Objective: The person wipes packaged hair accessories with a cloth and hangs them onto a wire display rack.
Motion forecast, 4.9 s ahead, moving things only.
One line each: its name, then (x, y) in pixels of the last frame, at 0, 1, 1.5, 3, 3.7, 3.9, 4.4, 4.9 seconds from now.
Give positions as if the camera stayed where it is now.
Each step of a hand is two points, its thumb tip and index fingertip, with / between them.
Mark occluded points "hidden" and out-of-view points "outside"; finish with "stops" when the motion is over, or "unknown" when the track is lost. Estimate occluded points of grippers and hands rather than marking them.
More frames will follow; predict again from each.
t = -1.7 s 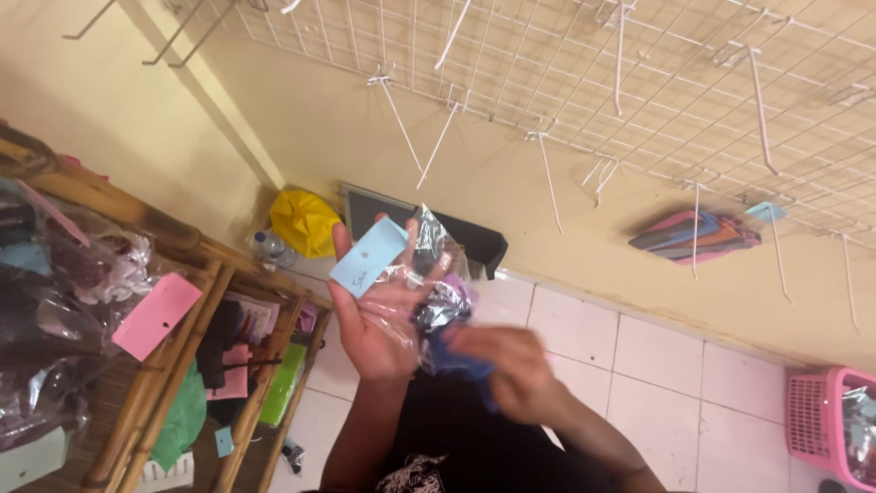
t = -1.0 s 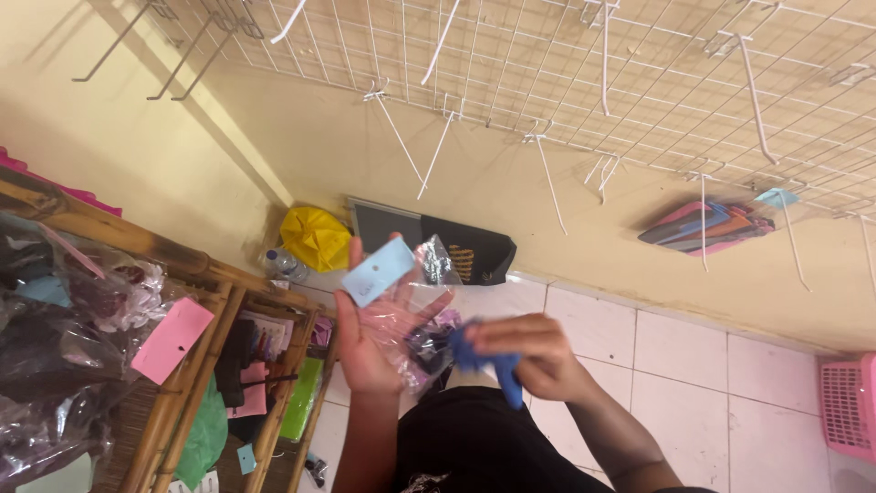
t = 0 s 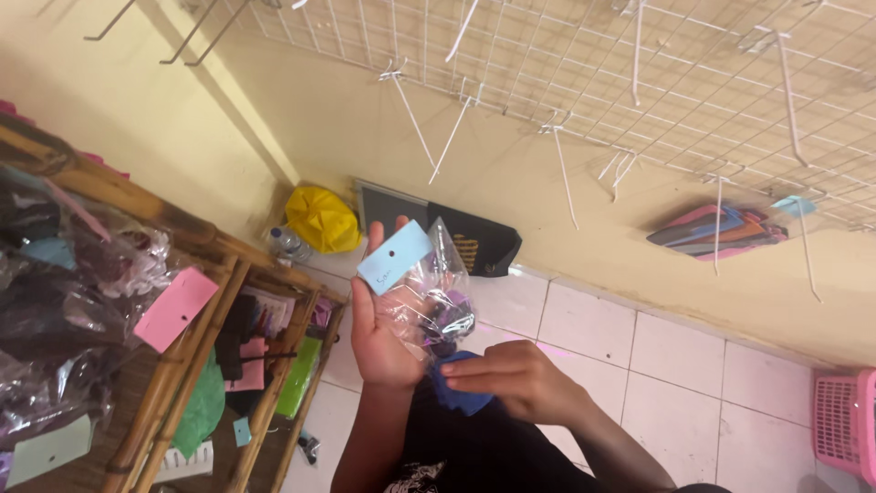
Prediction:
clear packet of hair clips with blue label: (422, 292) (462, 300) (422, 293) (442, 304) (430, 292) (436, 286) (501, 287) (503, 287)
blue cloth: (463, 383) (477, 348) (529, 344) (479, 337) (447, 398) (543, 357) (533, 350) (562, 337)
left hand: (351, 278)/(377, 226) (392, 283)/(426, 233) (343, 284)/(356, 224) (373, 279)/(407, 228) (345, 281)/(375, 217) (365, 273)/(394, 211) (454, 253)/(497, 213) (454, 244)/(493, 205)
right hand: (492, 384)/(452, 379) (515, 361)/(482, 335) (539, 344)/(518, 323) (499, 332)/(477, 307) (483, 399)/(445, 390) (541, 362)/(518, 342) (546, 354)/(529, 332) (581, 353)/(549, 324)

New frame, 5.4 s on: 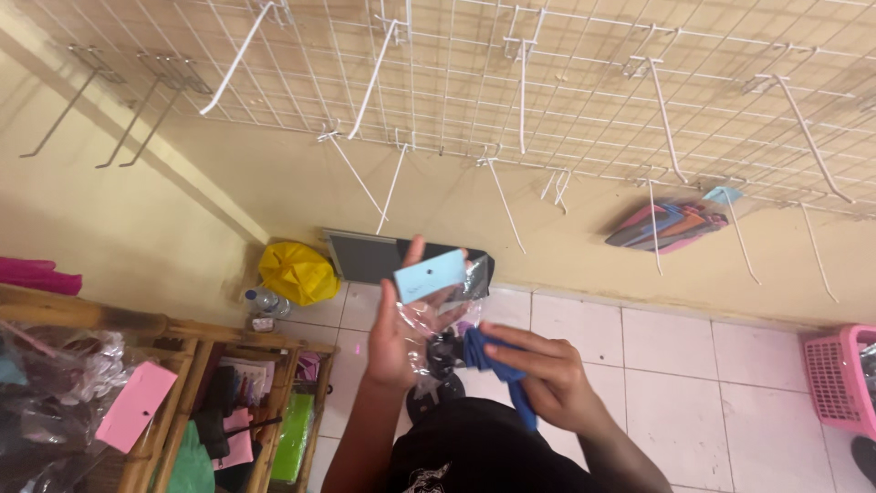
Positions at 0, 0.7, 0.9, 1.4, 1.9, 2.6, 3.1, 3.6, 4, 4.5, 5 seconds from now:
clear packet of hair clips with blue label: (439, 315) (455, 300) (481, 302) (454, 304) (462, 335) (448, 295) (456, 305) (441, 304) (492, 317) (507, 349) (490, 318)
blue cloth: (501, 366) (552, 380) (505, 355) (552, 368) (532, 405) (499, 402) (500, 397) (556, 303) (483, 368) (535, 328) (523, 413)
left hand: (381, 275)/(419, 235) (384, 270)/(408, 229) (418, 275)/(446, 233) (373, 286)/(396, 237) (392, 290)/(432, 251) (366, 285)/(381, 235) (376, 282)/(410, 236) (364, 286)/(391, 235) (448, 270)/(503, 248) (472, 282)/(523, 268) (434, 268)/(474, 241)
right hand: (522, 372)/(479, 362) (563, 378)/(534, 371) (546, 363)/(512, 344) (551, 377)/(530, 372) (554, 387)/(517, 387) (537, 388)/(492, 387) (527, 384)/(488, 383) (558, 299)/(554, 275) (519, 355)/(478, 347) (542, 330)/(530, 317) (534, 412)/(519, 409)

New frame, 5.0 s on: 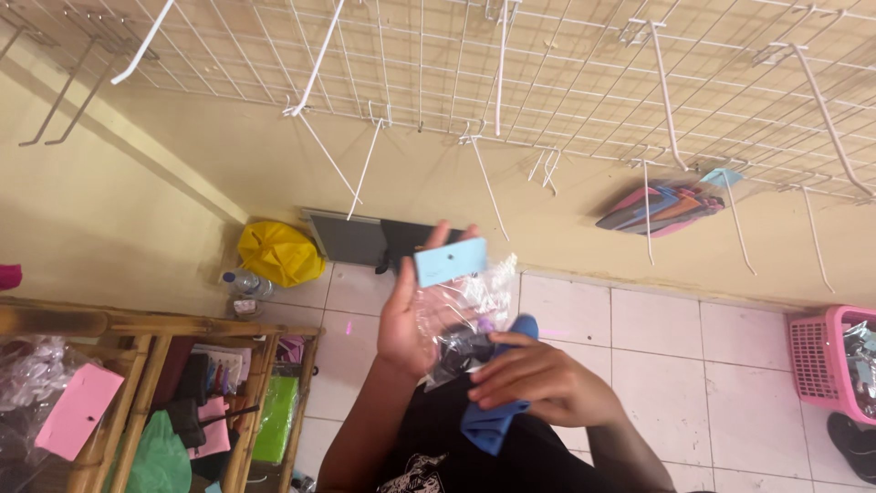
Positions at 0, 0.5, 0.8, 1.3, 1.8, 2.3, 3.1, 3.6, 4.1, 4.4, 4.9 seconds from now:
clear packet of hair clips with blue label: (463, 307) (449, 282) (441, 302) (473, 280) (458, 278) (429, 298) (397, 294) (378, 269) (423, 242) (465, 242) (461, 303)
blue cloth: (495, 404) (501, 435) (534, 370) (537, 347) (475, 374) (468, 290) (424, 267) (424, 305) (417, 288) (450, 280) (477, 267)
left hand: (402, 257)/(446, 226) (373, 281)/(391, 217) (360, 304)/(376, 238) (416, 268)/(410, 213) (419, 259)/(454, 241) (394, 287)/(431, 261) (345, 279)/(374, 235) (325, 276)/(350, 230) (386, 278)/(413, 242) (423, 276)/(455, 245) (430, 270)/(470, 246)
right hand: (508, 402)/(491, 401) (504, 411)/(494, 409) (549, 364)/(519, 330) (559, 332)/(529, 307) (485, 370)/(476, 358) (474, 285)/(486, 253) (437, 277)/(443, 270) (462, 314)/(431, 298) (418, 326)/(404, 276) (462, 308)/(451, 260) (507, 291)/(519, 246)

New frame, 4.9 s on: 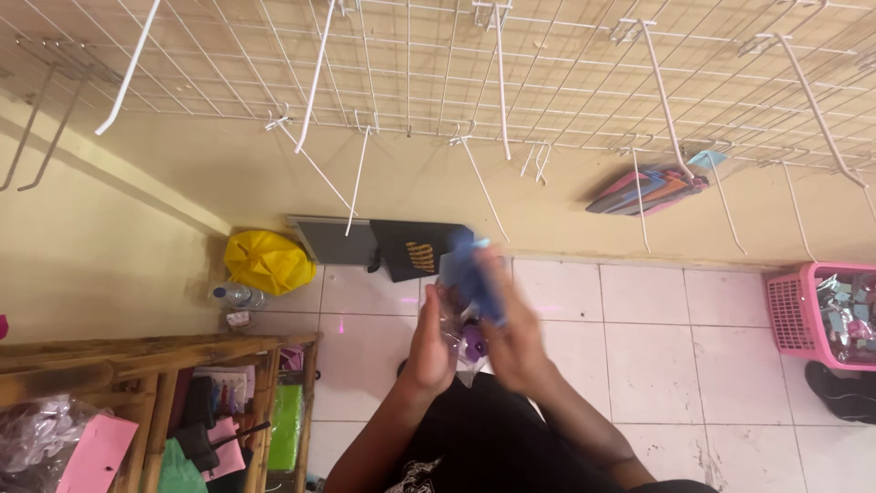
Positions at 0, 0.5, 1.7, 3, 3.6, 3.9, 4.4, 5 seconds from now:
clear packet of hair clips with blue label: (461, 315) (441, 303) (378, 299) (400, 302) (376, 340) (351, 355) (363, 305) (456, 264)
blue cloth: (475, 278) (531, 265) (457, 353) (456, 353) (340, 283) (319, 295) (464, 285) (457, 298)
left hand: (428, 285)/(465, 255) (407, 285)/(443, 265) (312, 286)/(356, 254) (340, 291)/(376, 245) (324, 323)/(370, 279) (298, 332)/(347, 277) (291, 286)/(341, 238) (398, 291)/(455, 268)
right hand: (507, 300)/(516, 254) (544, 274)/(525, 267) (471, 331)/(464, 347) (469, 351)/(450, 351) (379, 311)/(334, 273) (346, 314)/(297, 280) (476, 292)/(452, 261) (454, 333)/(432, 285)

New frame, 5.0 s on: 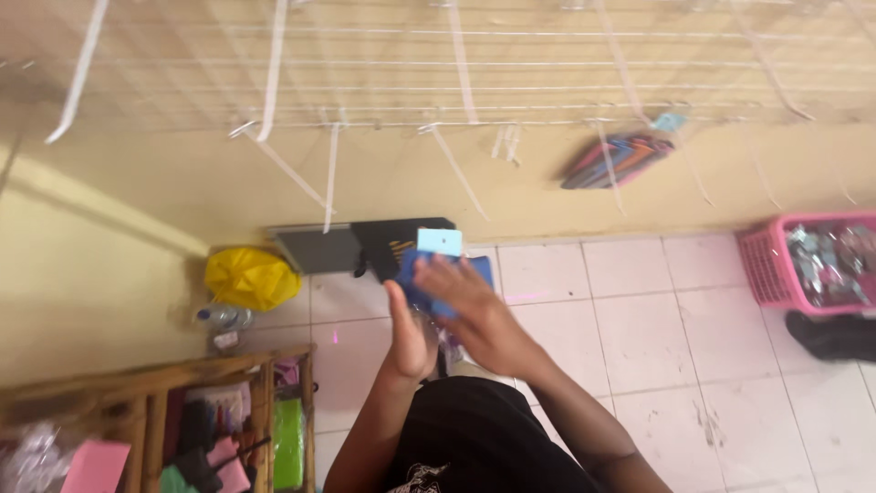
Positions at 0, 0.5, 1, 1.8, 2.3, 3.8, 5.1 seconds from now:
clear packet of hair clips with blue label: (439, 249) (498, 253) (486, 242) (481, 222) (482, 279) (506, 262) (431, 302)
blue cloth: (445, 282) (497, 289) (488, 277) (494, 266) (591, 225) (502, 317) (481, 358)
left hand: (384, 283)/(439, 253) (434, 271)/(497, 255) (432, 289)/(491, 249) (461, 257)/(485, 225) (426, 269)/(477, 237) (449, 289)/(497, 242) (360, 297)/(408, 260)
right hand: (446, 318)/(417, 271) (487, 329)/(468, 287) (486, 315)/(461, 287) (507, 295)/(477, 276) (624, 236)/(607, 209) (510, 339)/(487, 320) (509, 371)/(490, 380)

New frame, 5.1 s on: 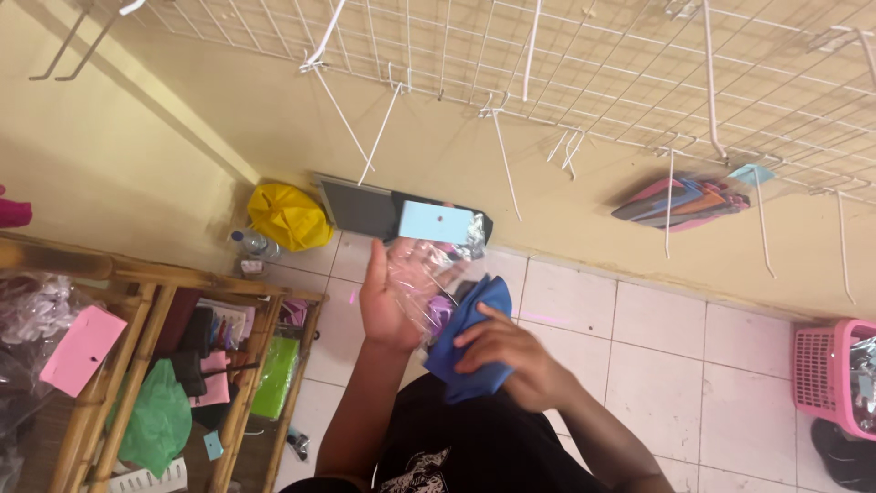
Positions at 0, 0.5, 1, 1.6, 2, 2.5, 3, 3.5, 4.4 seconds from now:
clear packet of hair clips with blue label: (438, 267) (465, 269) (503, 271) (478, 280) (500, 296) (584, 272) (539, 282) (554, 303) (517, 275)
blue cloth: (469, 338) (483, 321) (497, 331) (463, 388) (532, 357) (587, 364) (591, 420) (621, 284) (597, 311)
left hand: (373, 240)/(429, 220) (406, 239)/(468, 221) (450, 257)/(509, 253) (403, 248)/(459, 208) (429, 267)/(490, 214) (514, 296)/(514, 238) (501, 262)/(536, 237) (508, 290)/(546, 275) (467, 259)/(525, 258)
right hand: (492, 360)/(472, 362) (487, 346)/(468, 331) (500, 354)/(480, 336) (487, 384)/(468, 375) (557, 335)/(532, 314) (607, 367)/(602, 334) (601, 400)/(612, 371) (642, 311)/(650, 269) (620, 286)/(585, 269)

